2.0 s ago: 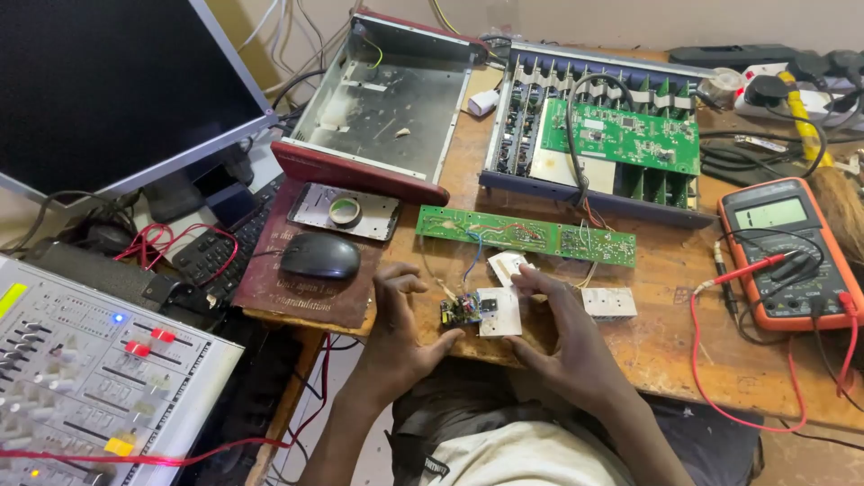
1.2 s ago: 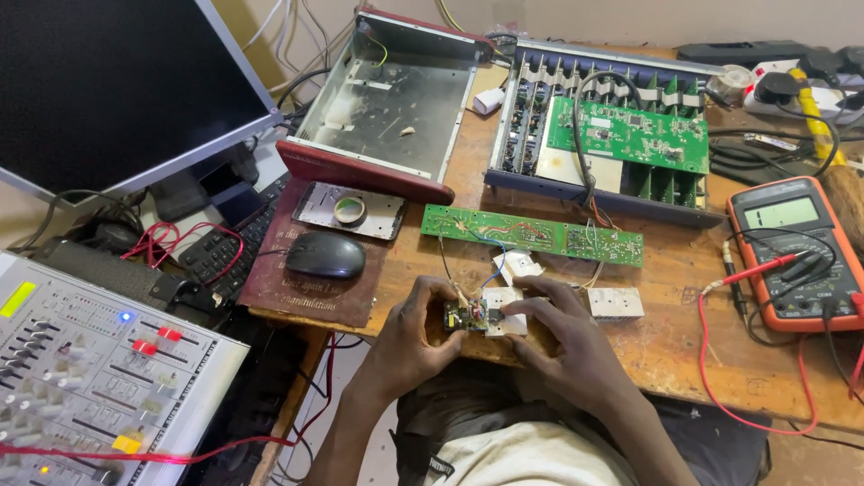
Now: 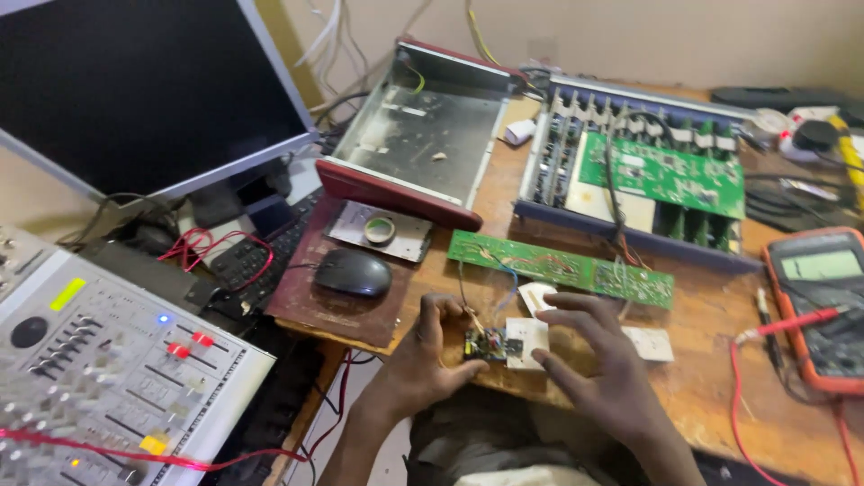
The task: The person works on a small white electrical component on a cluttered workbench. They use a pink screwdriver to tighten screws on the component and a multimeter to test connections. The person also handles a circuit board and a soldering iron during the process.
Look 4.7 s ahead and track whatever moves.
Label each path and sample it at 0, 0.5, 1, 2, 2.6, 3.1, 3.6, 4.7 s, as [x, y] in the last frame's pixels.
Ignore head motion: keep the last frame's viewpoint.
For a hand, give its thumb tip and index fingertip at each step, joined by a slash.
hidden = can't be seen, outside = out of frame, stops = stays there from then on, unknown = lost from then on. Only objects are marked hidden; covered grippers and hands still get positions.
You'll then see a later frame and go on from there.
small tape roll: [379, 231] [379, 231] [380, 229] [401, 235] stops
left hand: [485, 366]/[456, 319] [459, 264]/[452, 255] [412, 266]/[420, 271] [414, 272]/[426, 279] [510, 295]/[512, 289] [564, 348]/[572, 352] [659, 414]/[648, 417] [863, 425]/[853, 425]
right hand: [536, 352]/[536, 318] [490, 218]/[484, 202] [382, 237]/[391, 233] [357, 192]/[375, 212] [546, 309]/[547, 304] [597, 344]/[597, 336] outside outside

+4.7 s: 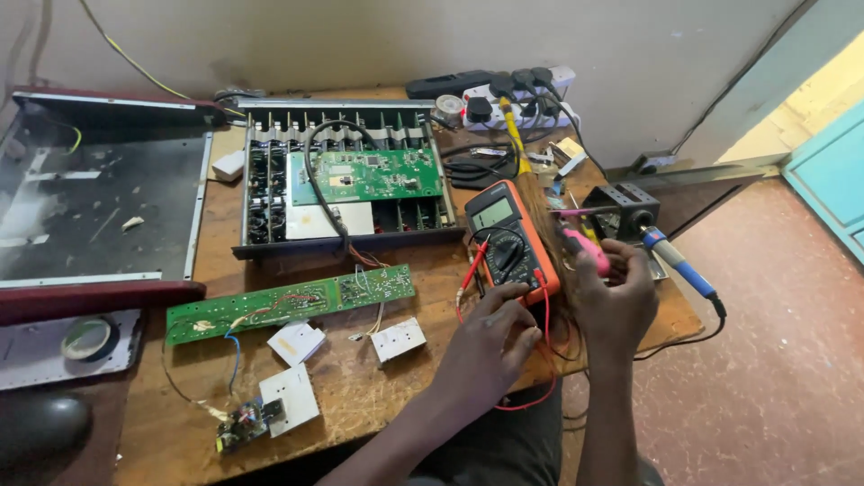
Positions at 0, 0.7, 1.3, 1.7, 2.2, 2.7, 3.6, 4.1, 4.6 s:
small circuit board with white heatsink: [267, 413] [267, 413] [267, 413] [267, 413] [267, 413] [267, 413] [292, 399] [291, 403] [258, 419]
pink and black screwdriver: [587, 251] [597, 197] [591, 278] [515, 292] [377, 299] [327, 291] [198, 341] [190, 353] [168, 376]
left hand: [535, 330]/[532, 333] [466, 339]/[475, 341] [424, 346]/[416, 338] [403, 355]/[398, 344] [349, 369]/[345, 362] [333, 375]/[327, 360] [281, 410]/[275, 402] [276, 413]/[273, 405] [237, 439]/[229, 424]
right hand: [587, 256]/[601, 247] [596, 183]/[608, 165] [634, 255]/[589, 265] [543, 271]/[531, 252] [384, 286]/[385, 261] [315, 275]/[326, 250] [157, 353]/[182, 320] [141, 375]/[165, 339] [153, 404]/[154, 353]

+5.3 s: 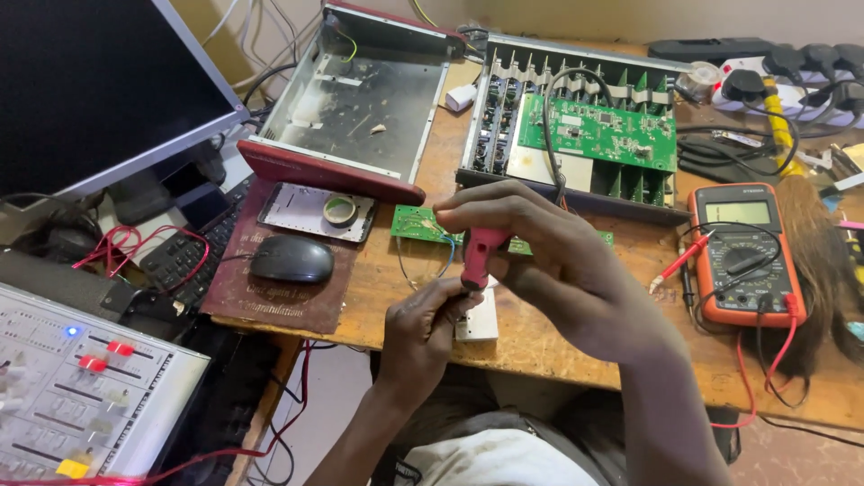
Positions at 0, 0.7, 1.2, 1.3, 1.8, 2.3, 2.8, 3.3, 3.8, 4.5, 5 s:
pink and black screwdriver: [482, 251] [467, 245] [487, 243] [489, 243] [485, 259] [489, 254] [499, 255] [507, 266] [499, 281] [545, 276] [499, 285]
left hand: [473, 300]/[478, 293] [446, 340]/[412, 272] [454, 345]/[417, 279] [454, 345]/[414, 281] [451, 344]/[412, 279] [499, 326]/[473, 277] [477, 307]/[482, 290] [473, 312]/[481, 300] [463, 351]/[432, 300] [475, 344]/[446, 299] [474, 342]/[447, 288]
right hand: [493, 262]/[444, 225] [456, 265]/[430, 216] [476, 261]/[452, 207] [481, 261]/[456, 212] [496, 269]/[455, 211] [437, 274]/[485, 242] [457, 286]/[513, 239] [480, 291]/[486, 249] [501, 300]/[473, 251] [476, 271]/[525, 268] [485, 306]/[478, 258]

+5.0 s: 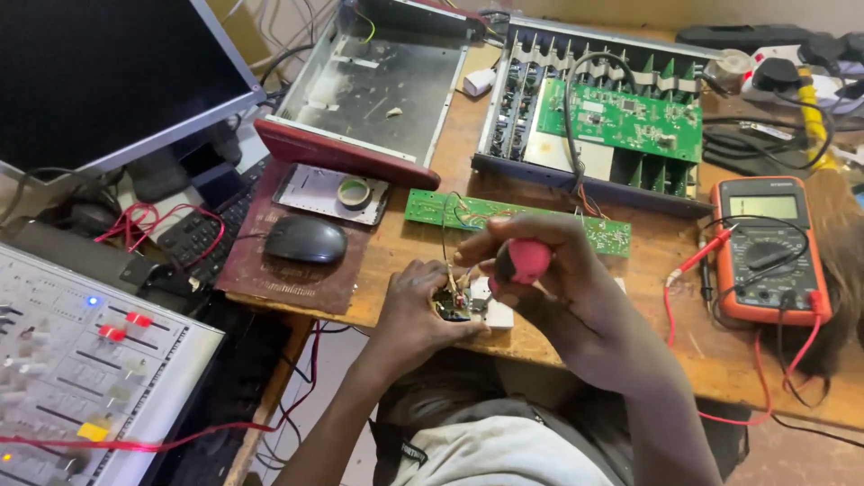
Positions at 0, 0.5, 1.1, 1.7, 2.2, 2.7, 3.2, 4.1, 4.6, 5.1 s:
small circuit board with white heatsink: [470, 304] [471, 304] [472, 304] [472, 307] [471, 305] [483, 291] [500, 298] [502, 305] [494, 307] [503, 305]
pink and black screwdriver: [520, 265] [533, 262] [506, 245] [507, 244] [516, 238] [530, 235] [515, 235] [481, 243] [510, 233] [529, 235]
left hand: [487, 328]/[460, 273] [486, 329]/[467, 271] [488, 330]/[462, 267] [482, 335]/[467, 280] [484, 338]/[473, 274] [467, 294]/[451, 247] [511, 334]/[484, 252] [503, 321]/[493, 269] [503, 323]/[493, 273] [499, 321]/[496, 278]
right hand: [504, 286]/[499, 236] [502, 276]/[525, 241] [504, 264]/[469, 205] [525, 229]/[504, 200] [531, 255]/[516, 197] [523, 215]/[520, 194] [542, 220]/[486, 210] [485, 258]/[452, 206] [461, 236]/[482, 220] [487, 222]/[503, 226]

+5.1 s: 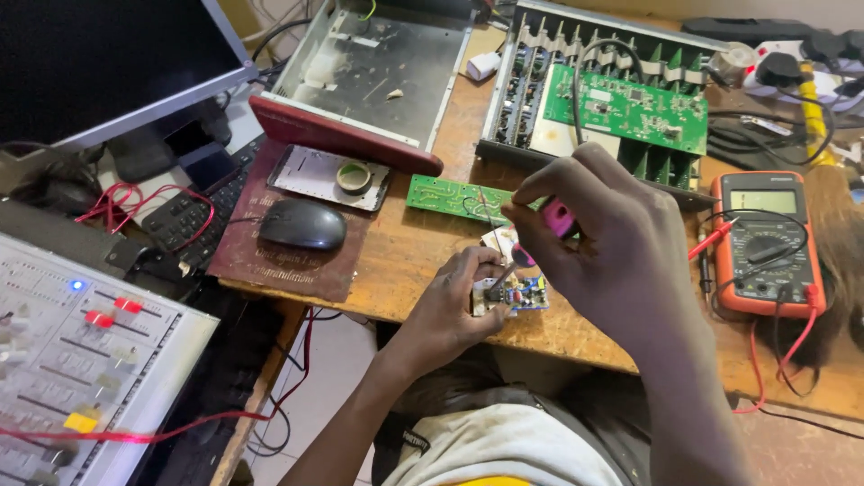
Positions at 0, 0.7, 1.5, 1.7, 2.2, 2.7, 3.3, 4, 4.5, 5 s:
small circuit board with white heatsink: [510, 294] [491, 298] [493, 298] [504, 298] [492, 299] [509, 297] [507, 294] [435, 264] [427, 256] [420, 244]
pink and black screwdriver: [552, 223] [521, 245] [528, 244] [526, 247] [522, 252] [784, 251] [585, 308] [596, 286] [557, 272] [545, 281]
left hand: [507, 310]/[504, 267] [509, 311]/[498, 264] [510, 312]/[504, 272] [510, 314]/[505, 270] [505, 316]/[509, 267] [502, 331]/[503, 269] [509, 327]/[508, 277] [433, 293]/[432, 250] [432, 286]/[428, 234] [449, 312]/[449, 273]
right hand: [508, 208]/[525, 213] [474, 253]/[498, 222] [498, 269]/[502, 218] [515, 266]/[489, 219] [522, 276]/[502, 221] [759, 211]/[842, 183] [528, 308]/[527, 270] [547, 279]/[555, 241] [525, 276]/[546, 241] [508, 287]/[547, 270]

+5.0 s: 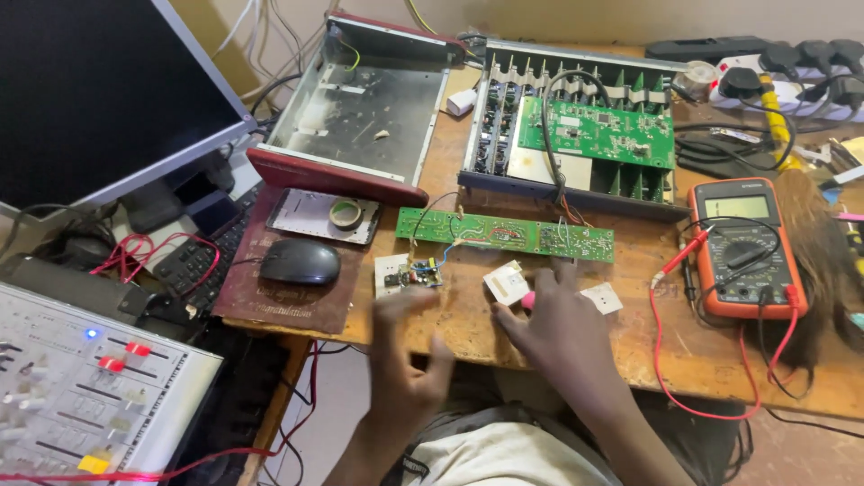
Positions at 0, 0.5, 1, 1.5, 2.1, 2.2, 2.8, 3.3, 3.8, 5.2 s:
pink and black screwdriver: [529, 301] [644, 299] [581, 286] [582, 262] [581, 241] [576, 242] [548, 249] [546, 249] [614, 292] [598, 254]
white rectangular block with holes: [601, 298] [598, 312] stops
white square finned block: [506, 285] [529, 305] [529, 297] stops
left hand: [434, 336]/[429, 299] [531, 329]/[523, 283] [546, 324]/[532, 271] [493, 197]/[494, 176] [300, 212]/[297, 199] [302, 205]/[301, 198] [295, 191]/[297, 196] [425, 192]/[422, 206] [552, 270]/[560, 266] [542, 330]/[544, 321]
right hand: [494, 309]/[531, 290] [617, 298]/[607, 277] [560, 291]/[554, 279] [545, 271]/[544, 254] [542, 251]/[543, 236] unknown

